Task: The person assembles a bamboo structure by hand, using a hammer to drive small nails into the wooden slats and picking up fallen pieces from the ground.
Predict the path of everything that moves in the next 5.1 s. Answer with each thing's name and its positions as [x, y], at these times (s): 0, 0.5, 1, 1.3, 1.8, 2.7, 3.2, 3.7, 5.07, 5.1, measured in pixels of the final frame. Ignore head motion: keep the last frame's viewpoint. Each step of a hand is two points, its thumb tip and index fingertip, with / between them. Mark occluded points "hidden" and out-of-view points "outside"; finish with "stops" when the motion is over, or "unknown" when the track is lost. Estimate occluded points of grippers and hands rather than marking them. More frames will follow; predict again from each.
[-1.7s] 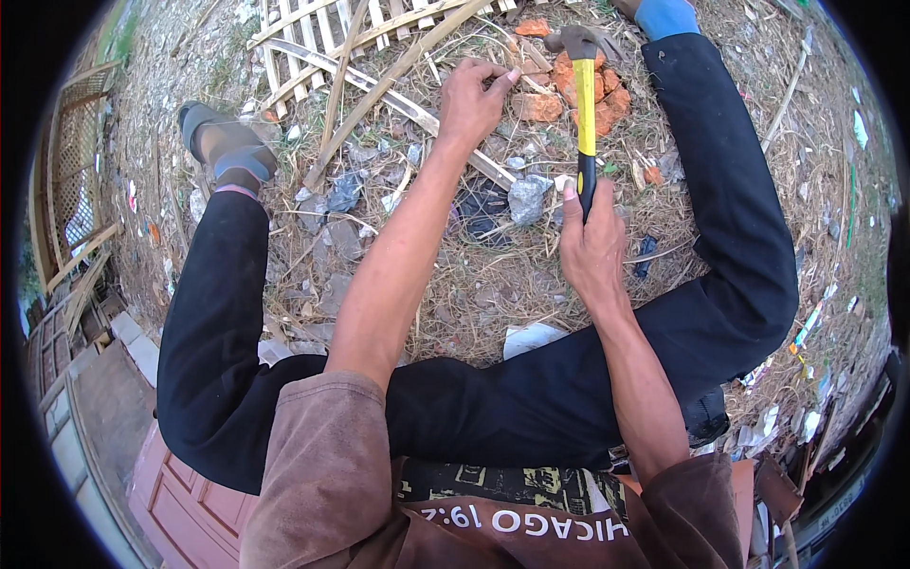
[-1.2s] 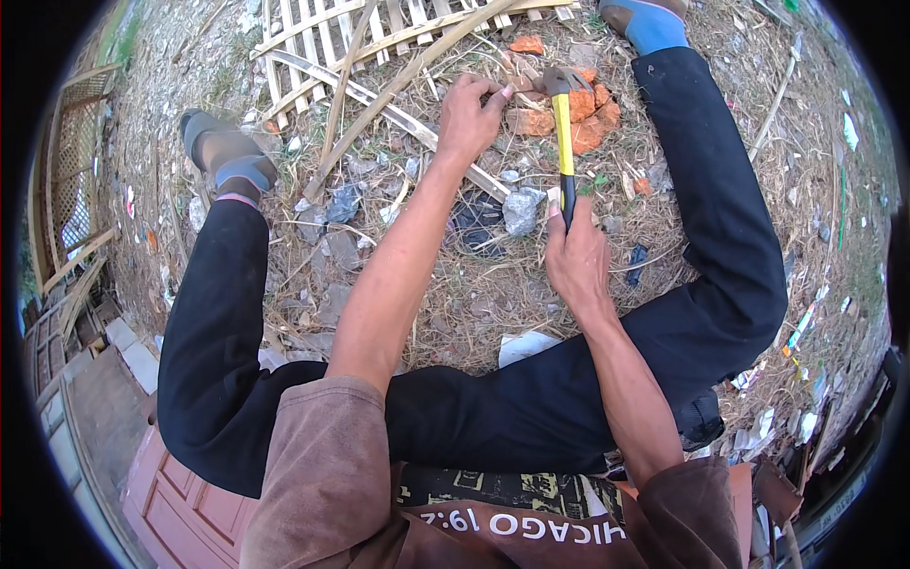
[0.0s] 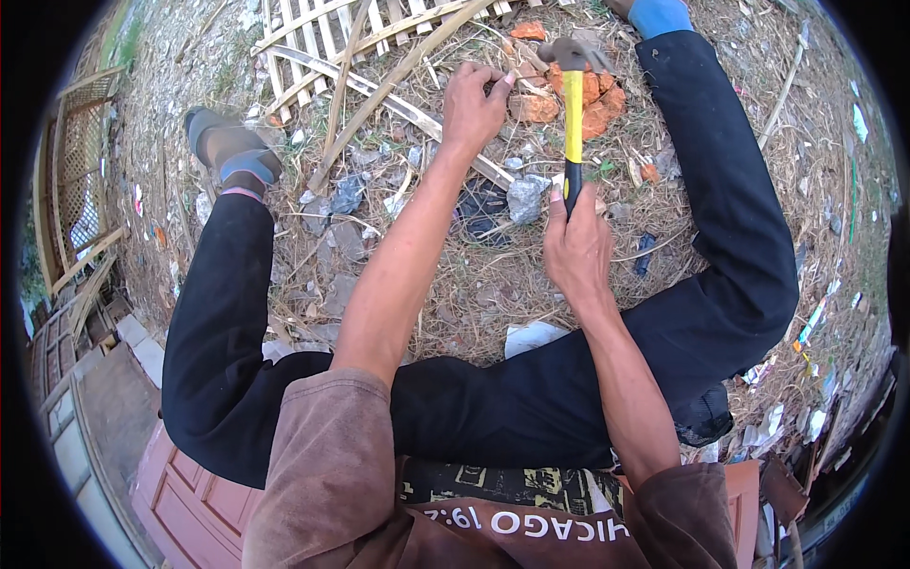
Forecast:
claw hammer with yellow and black handle: [573, 142] [579, 139] [611, 127] [632, 106] [644, 120] [574, 141] [555, 144] [560, 160] [566, 147] [566, 146]
small thin nail: [520, 78] [520, 81] [507, 71] [536, 105] [575, 150] [510, 82] [513, 85] [413, 30] [515, 82] [515, 81]
left hand: [507, 83]/[499, 85] [507, 80]/[498, 82] [498, 68]/[497, 84] [532, 114]/[516, 116] [567, 134]/[563, 137] [501, 84]/[498, 78] [499, 90]/[498, 79] [411, 42]/[407, 33] [505, 90]/[501, 78] [504, 90]/[501, 78]
right hand: [554, 194]/[569, 198] [560, 189]/[573, 194] [573, 174]/[584, 186] [570, 154]/[600, 149] [567, 159]/[599, 158] [557, 195]/[568, 200] [547, 198]/[563, 193] [567, 208]/[581, 209] [552, 199]/[565, 200] [553, 199]/[566, 199]

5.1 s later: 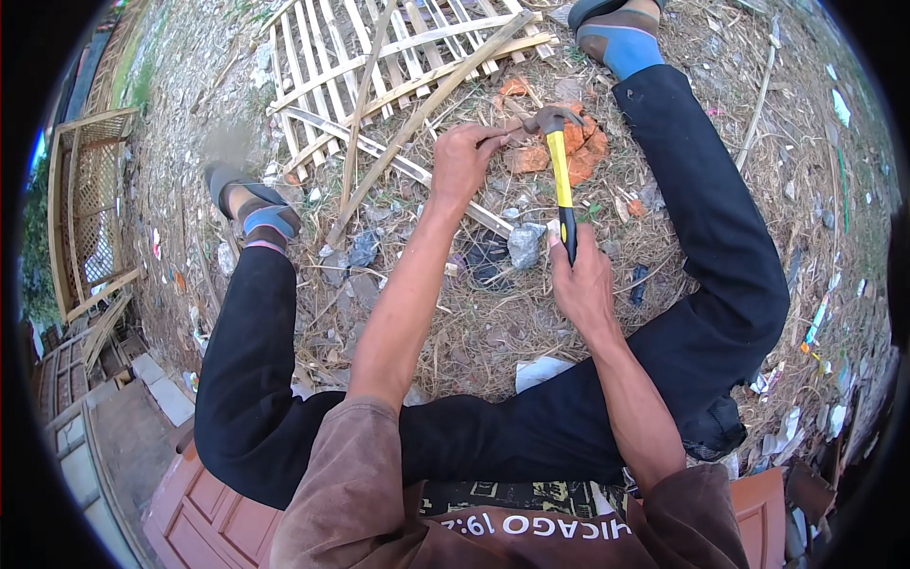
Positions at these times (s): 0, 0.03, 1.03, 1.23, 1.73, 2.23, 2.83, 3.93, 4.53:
left hand: [504, 140]/[500, 129] [504, 141]/[500, 130] [502, 141]/[496, 135] [503, 144]/[496, 135] [511, 149]/[502, 148] [511, 147]/[500, 142] [509, 146]/[498, 142] stops

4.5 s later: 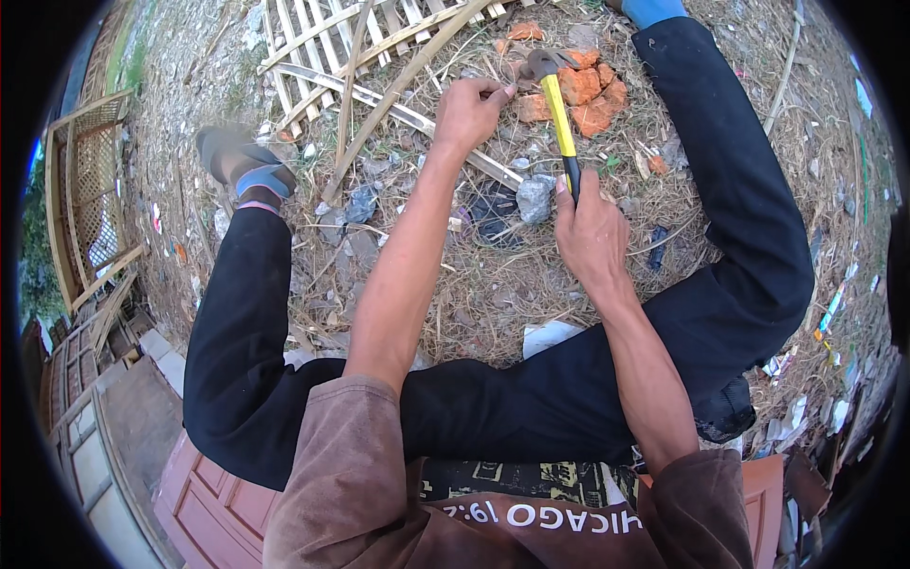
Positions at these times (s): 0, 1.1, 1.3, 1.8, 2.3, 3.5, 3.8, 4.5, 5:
claw hammer with yellow and black handle: [564, 139] [567, 132] [564, 134] [574, 129] [588, 124] [577, 121] [628, 120] [610, 122] [612, 135]
small thin nail: [516, 84] [524, 83] [527, 84] [526, 83] [524, 78] [520, 83] [503, 74] [502, 65] hidden
left hand: [513, 90]/[496, 91] [520, 88]/[508, 94] [523, 86]/[512, 94] [525, 89]/[510, 94] [523, 85]/[514, 94] [517, 88]/[509, 100] [497, 82]/[505, 93] [497, 76]/[499, 83] [520, 121]/[516, 114]
right hand: [562, 186]/[578, 186] [562, 186]/[578, 183] [562, 183]/[579, 181] [570, 177]/[585, 178] [567, 174]/[583, 174] [570, 171]/[584, 173] [605, 157]/[610, 171] [587, 163]/[590, 179] [591, 179]/[595, 194]

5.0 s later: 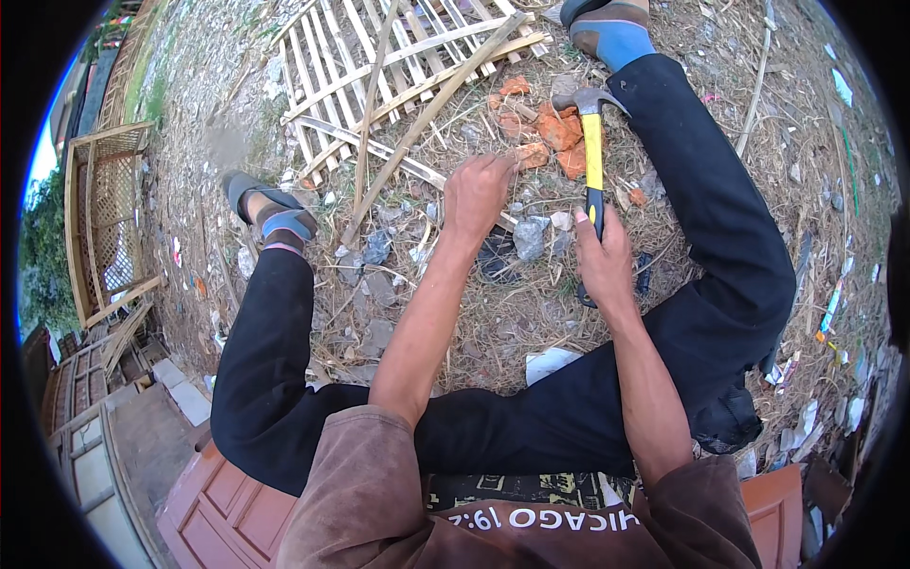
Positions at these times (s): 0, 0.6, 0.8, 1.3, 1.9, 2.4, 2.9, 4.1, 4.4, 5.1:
claw hammer with yellow and black handle: [594, 174] [616, 159] [589, 122] [584, 113] [566, 99] [576, 113] [580, 119] [599, 110] [617, 106] [572, 111]
orange brick chunk with a grey face: [573, 162] [573, 162] [573, 162] [567, 161] [572, 156] [573, 150] [574, 148] [586, 141] [586, 142] [574, 160]
left hand: [513, 168]/[510, 162] [509, 150]/[502, 145] [513, 147]/[505, 143] [510, 148]/[507, 146] [572, 185]/[569, 175] [574, 176]/[568, 160] [573, 176]/[568, 165] [577, 156]/[569, 150] [585, 153]/[579, 138] [541, 148]/[543, 148]
right hand: [578, 215]/[583, 229] [586, 204]/[605, 205] [576, 176]/[598, 165] [581, 163]/[593, 139] [575, 151]/[577, 127] [585, 164]/[597, 140] [597, 163]/[600, 141] [603, 163]/[594, 136] [609, 154]/[606, 136] [574, 166]/[596, 133]

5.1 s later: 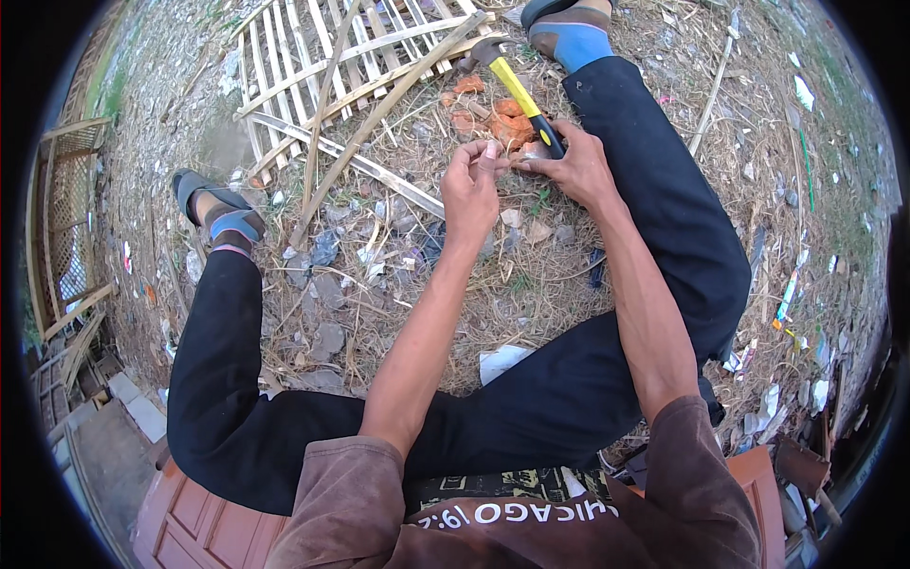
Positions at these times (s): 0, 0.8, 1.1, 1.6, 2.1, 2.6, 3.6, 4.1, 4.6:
claw hammer with yellow and black handle: [529, 108] [604, 133] [616, 195] [609, 242] [629, 235] [606, 218] [583, 251] stops
orange brick chunk with a grey face: [529, 156] [546, 202] stops
left hand: [496, 144]/[498, 144] [527, 193]/[527, 179] [534, 202]/[541, 191] [526, 205]/[538, 190] [524, 197]/[524, 184] [526, 182]/[517, 175] [527, 200]/[523, 191] [534, 217]/[531, 200] [537, 217]/[531, 198]
right hand: [529, 162]/[552, 131] [587, 168]/[595, 177] [605, 246]/[614, 244] [609, 295]/[621, 280] [615, 284]/[624, 278] [594, 272]/[609, 259] [577, 303]/[589, 290] [580, 302]/[593, 285] [593, 300]/[606, 277]

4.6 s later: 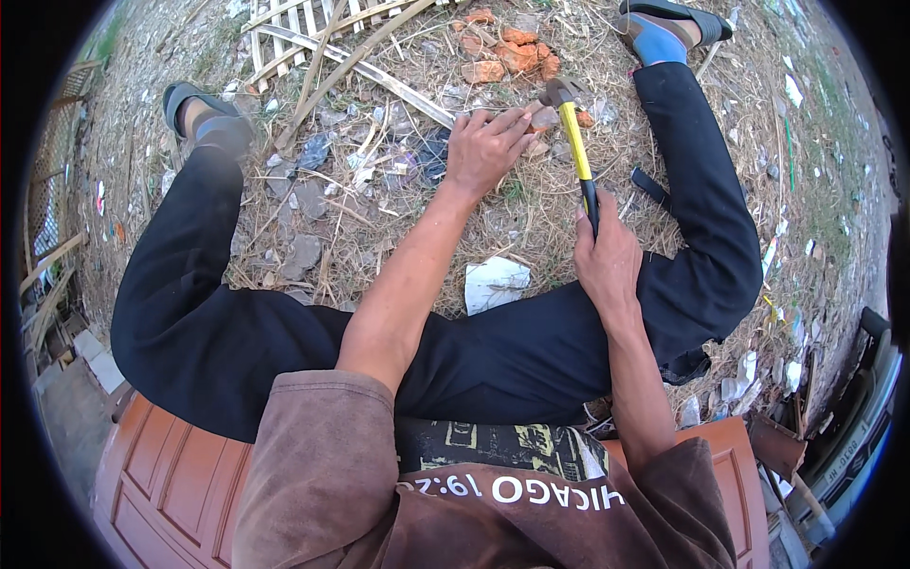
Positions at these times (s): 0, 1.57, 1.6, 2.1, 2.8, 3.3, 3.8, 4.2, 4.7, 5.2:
claw hammer with yellow and black handle: [582, 164] [577, 152] [579, 148] [587, 153] [591, 149] [602, 142] [587, 140] [588, 124] [585, 145] [596, 117]
right hand: [585, 215]/[598, 193] [596, 198]/[604, 171] [597, 195]/[604, 168] [602, 203]/[608, 178] [603, 196]/[607, 175] [608, 192]/[614, 170] [602, 193]/[607, 163] [601, 182]/[608, 155] [606, 181]/[614, 158] [599, 160]/[607, 142]

